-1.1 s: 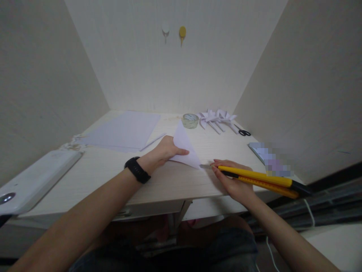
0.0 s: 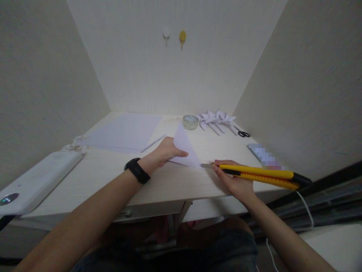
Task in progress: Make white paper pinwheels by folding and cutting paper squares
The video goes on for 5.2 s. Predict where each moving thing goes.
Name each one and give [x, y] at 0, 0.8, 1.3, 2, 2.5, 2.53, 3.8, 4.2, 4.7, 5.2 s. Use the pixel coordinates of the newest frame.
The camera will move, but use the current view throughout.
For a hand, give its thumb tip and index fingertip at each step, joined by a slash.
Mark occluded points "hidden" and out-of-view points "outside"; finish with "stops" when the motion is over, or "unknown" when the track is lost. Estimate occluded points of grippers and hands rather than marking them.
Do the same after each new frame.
yellow utility knife: [255, 174] [261, 169] [254, 170] [248, 163] [247, 165] [247, 164] [255, 173] [254, 175] [263, 165] [247, 167]
folded white paper triangle: [184, 150] [183, 144] [182, 145] [191, 158] [177, 168] [177, 170] [180, 166] [180, 163] [181, 149] [181, 158]
left hand: [187, 156]/[186, 148] [189, 149]/[187, 140] [189, 150]/[189, 141] [192, 161]/[196, 154] [194, 165]/[196, 161] [193, 165]/[196, 161] [199, 159]/[203, 162] [195, 157]/[203, 154] [187, 144]/[184, 143] [190, 157]/[189, 148]
right hand: [214, 166]/[214, 166] [221, 160]/[221, 158] [215, 162]/[214, 160] [212, 162]/[212, 162] [212, 164]/[211, 162] [212, 164]/[211, 162] [214, 164]/[213, 165] [214, 164]/[212, 163] [221, 155]/[221, 153] [210, 159]/[211, 159]

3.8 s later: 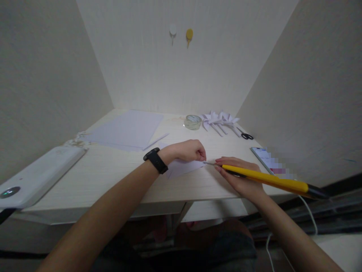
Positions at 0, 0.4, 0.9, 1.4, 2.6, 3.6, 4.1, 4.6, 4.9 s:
yellow utility knife: [260, 177] [259, 179] [268, 169] [252, 170] [249, 172] [248, 171] [258, 179] [252, 159] [243, 152]
folded white paper triangle: [182, 166] [182, 163] [184, 149] [184, 158] [185, 163] [184, 165] [188, 160] [189, 154] [189, 154]
left hand: [202, 160]/[205, 163] [198, 158]/[206, 155] [189, 144]/[187, 142] [193, 158]/[191, 148] [196, 159]/[193, 155] [195, 163]/[193, 157] [197, 158]/[196, 153] [200, 148]/[198, 147] [202, 149]/[199, 148]
right hand: [217, 166]/[216, 166] [217, 165]/[215, 165] [224, 157]/[225, 155] [214, 160]/[214, 160] [210, 163]/[211, 163] [210, 162]/[211, 164] [217, 160]/[219, 159] [225, 153]/[225, 150] [220, 150]/[220, 147]

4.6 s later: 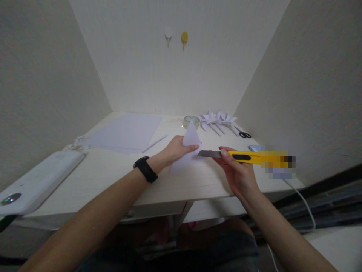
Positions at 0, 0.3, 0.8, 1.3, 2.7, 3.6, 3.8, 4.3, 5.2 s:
yellow utility knife: [249, 157] [240, 151] [233, 152] [252, 158] [246, 169] [261, 167] [270, 139] [230, 142] [238, 141]
folded white paper triangle: [188, 154] [188, 154] [188, 157] [187, 162] [186, 159] [187, 156] [191, 151] [195, 152] [187, 162]
left hand: [198, 148]/[196, 148] [200, 149]/[198, 148] [203, 150]/[203, 146] [197, 163]/[199, 153] [192, 164]/[196, 151] [193, 162]/[197, 151] [196, 160]/[202, 144] [199, 163]/[205, 149] [197, 161]/[195, 158]
right hand: [223, 152]/[222, 149] [218, 149]/[217, 147] [214, 152]/[215, 149] [226, 153]/[228, 152] [209, 163]/[209, 163] [221, 160]/[219, 160] [233, 148]/[235, 158] [206, 162]/[214, 164] [215, 148]/[217, 156]

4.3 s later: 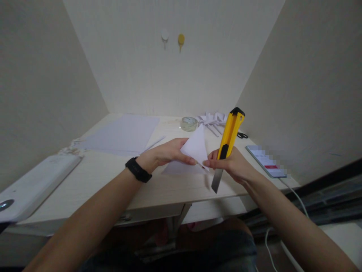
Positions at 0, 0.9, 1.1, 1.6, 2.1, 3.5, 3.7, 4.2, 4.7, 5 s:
yellow utility knife: [227, 144] [235, 143] [241, 149] [243, 159] [248, 167] [245, 173] [245, 174] [245, 174] [244, 180] [244, 181]
folded white paper triangle: [192, 153] [185, 164] [184, 166] [182, 168] stops
left hand: [196, 165]/[203, 150] [194, 162]/[193, 159] [192, 165]/[190, 162] [192, 164]/[189, 162] [192, 166]/[187, 163] [192, 167]/[188, 163] [192, 167]/[188, 163] [192, 167]/[188, 163] [192, 166]/[188, 163] [193, 167]/[192, 162]
right hand: [203, 164]/[212, 166] [213, 150]/[214, 157] [216, 150]/[213, 157] [205, 159]/[207, 163] [205, 161]/[205, 164] [204, 164]/[203, 168] stops

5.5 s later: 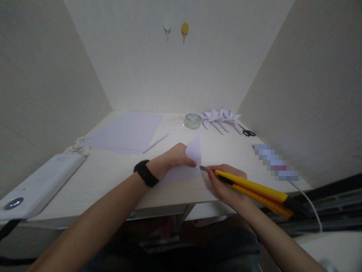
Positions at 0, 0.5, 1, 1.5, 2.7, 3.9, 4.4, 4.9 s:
yellow utility knife: [249, 189] [250, 188] [249, 191] [249, 191] [249, 191] [258, 187] [257, 179] [255, 179]
left hand: [196, 166]/[195, 161] [196, 166]/[195, 161] [196, 166]/[195, 160] [196, 166]/[195, 159] [196, 165]/[198, 159] [192, 164]/[185, 164] stops

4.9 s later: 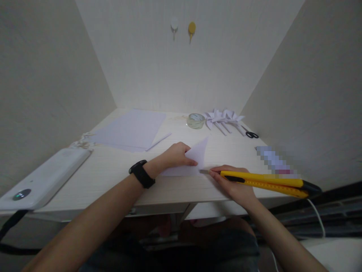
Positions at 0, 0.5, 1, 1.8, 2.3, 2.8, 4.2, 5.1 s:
yellow utility knife: [259, 180] [261, 182] [259, 181] [258, 177] [258, 176] [258, 176] [275, 179] [252, 145]
folded white paper triangle: [190, 166] [191, 161] [191, 161] [190, 160] [191, 159] [191, 159] [189, 155] [186, 172]
left hand: [196, 165]/[190, 163] [193, 169]/[191, 163] [192, 169]/[190, 163] [193, 169]/[193, 163] [193, 170]/[193, 164] [193, 169]/[194, 164] [196, 163]/[198, 160] [201, 156]/[198, 164]
right hand: [211, 171]/[210, 174] [213, 171]/[211, 173] [212, 171]/[210, 173] [212, 170]/[211, 173] [212, 170]/[211, 172] [213, 170]/[211, 173] [217, 168]/[216, 165] [205, 151]/[207, 150]

